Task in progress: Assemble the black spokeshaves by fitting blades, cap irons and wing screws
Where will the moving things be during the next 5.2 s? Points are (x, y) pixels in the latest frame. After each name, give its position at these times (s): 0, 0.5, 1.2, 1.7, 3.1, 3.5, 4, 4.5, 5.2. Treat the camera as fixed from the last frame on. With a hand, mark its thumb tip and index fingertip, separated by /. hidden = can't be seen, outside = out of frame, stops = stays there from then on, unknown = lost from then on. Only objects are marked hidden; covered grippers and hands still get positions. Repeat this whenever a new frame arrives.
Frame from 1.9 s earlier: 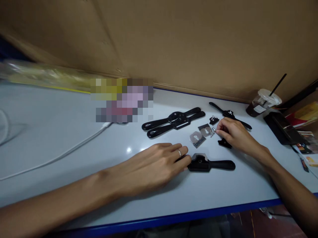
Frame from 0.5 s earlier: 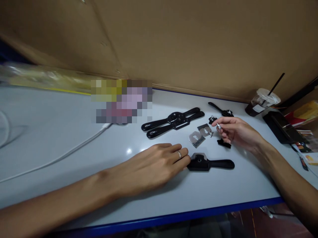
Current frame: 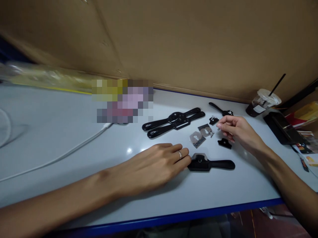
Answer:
silver wing screw: (219, 127) (205, 150) (199, 155) stops
right hand: (215, 125)/(217, 128) (203, 151)/(205, 155) (200, 155)/(205, 163) (197, 159)/(201, 163) (200, 153)/(200, 159) (197, 154)/(205, 160) (203, 149)/(206, 162) (198, 154)/(198, 160) (203, 158)/(196, 159)

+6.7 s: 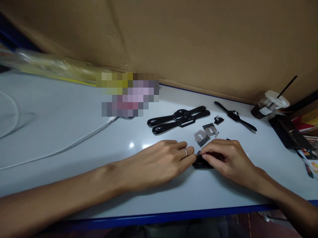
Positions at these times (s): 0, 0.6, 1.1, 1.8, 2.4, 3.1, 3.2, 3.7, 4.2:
left hand: (186, 161)/(187, 164) (185, 161)/(187, 165) (187, 159)/(185, 165) (187, 162)/(192, 158) (184, 160)/(195, 153) stops
right hand: (204, 154)/(201, 160) (207, 159)/(208, 157) (205, 158)/(210, 157) (215, 159)/(207, 157) (214, 158)/(204, 157) (215, 155)/(204, 158) (210, 155)/(208, 154) (213, 157)/(203, 161) (206, 154)/(206, 157)

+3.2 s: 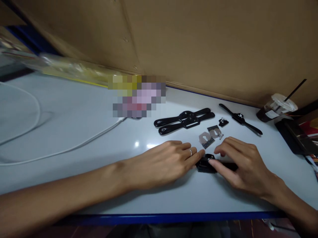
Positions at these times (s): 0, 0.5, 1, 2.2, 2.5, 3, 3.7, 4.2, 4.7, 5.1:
right hand: (215, 158)/(213, 157) (218, 159)/(208, 163) (211, 157)/(211, 159) (210, 152)/(212, 163) (211, 152)/(209, 156) (210, 152)/(214, 163) (213, 159)/(217, 170) (211, 161)/(213, 167) (210, 163)/(214, 172) (222, 160)/(219, 163)

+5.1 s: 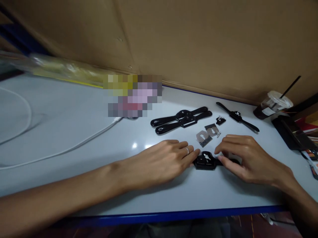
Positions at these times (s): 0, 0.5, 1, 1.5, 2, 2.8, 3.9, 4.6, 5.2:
black spokeshave with blade: (206, 161) (207, 162) (207, 162) (206, 162) (207, 162) (207, 161) (204, 161) (204, 160) (226, 160)
silver wing screw: (207, 157) (207, 157) (207, 157) (206, 158) (206, 157) (206, 157) (205, 156) (204, 154) (228, 141)
left hand: (190, 161)/(196, 154) (186, 160)/(199, 151) (183, 160)/(194, 156) (184, 161)/(194, 156) (185, 160)/(194, 156) (186, 160)/(199, 151) (186, 160)/(192, 158) (188, 159)/(194, 157) (183, 131)/(185, 128)
right hand: (219, 157)/(217, 160) (222, 165)/(212, 163) (223, 164)/(213, 162) (218, 164)/(208, 169) (217, 158)/(212, 158) (220, 162)/(213, 162) (208, 155)/(212, 158) (204, 156)/(207, 157) (227, 154)/(228, 157)

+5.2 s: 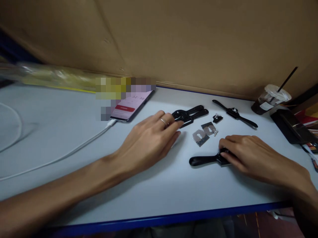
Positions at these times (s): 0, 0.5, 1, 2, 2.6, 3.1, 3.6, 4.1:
black spokeshave with blade: (224, 158) (240, 133) (240, 133) (240, 133) (240, 133) (244, 133) (234, 119) (225, 126)
black spokeshave body: (184, 121) (184, 122) (186, 122) (202, 159) stops
silver wing screw: (223, 133) (237, 120) stops
black cap iron: (228, 139) (228, 139) (230, 125) (210, 143) (202, 160) stops
left hand: (178, 132)/(181, 128) (170, 127)/(174, 122) (170, 131)/(180, 120) (182, 158)/(189, 160) (181, 158)/(189, 160) (179, 157)/(189, 161) stops
right hand: (225, 152)/(226, 155) (245, 121)/(242, 120) (230, 127)/(228, 123) (213, 139)/(218, 142) (219, 135)/(217, 136) (245, 134)/(240, 132) (239, 124)/(238, 126) (222, 126)/(221, 129)

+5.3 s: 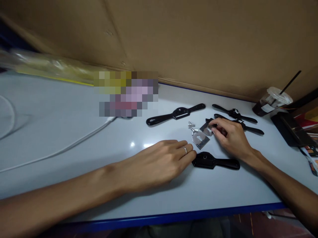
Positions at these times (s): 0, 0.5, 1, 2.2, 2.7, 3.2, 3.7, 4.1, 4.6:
slotted steel blade: (207, 130) (216, 141) (223, 135) (211, 145) (208, 147) (206, 153) stops
silver wing screw: (193, 131) (193, 131) (193, 131) (193, 131) (193, 131) (193, 131) (193, 131) (193, 131) (218, 135)
left hand: (183, 157)/(192, 158) (179, 156)/(191, 159) (183, 158)/(191, 159) (181, 156)/(189, 160) (183, 157)/(190, 160) (185, 158)/(190, 159) (183, 157)/(190, 159) (183, 158)/(187, 163) (180, 157)/(189, 159)
right hand: (213, 129)/(208, 126) (214, 147)/(218, 137) (219, 133)/(224, 135) (210, 140)/(210, 141) (208, 143)/(208, 145) (209, 148)/(202, 150) (209, 151)/(204, 153) (210, 134)/(192, 130) (224, 136)/(219, 137)

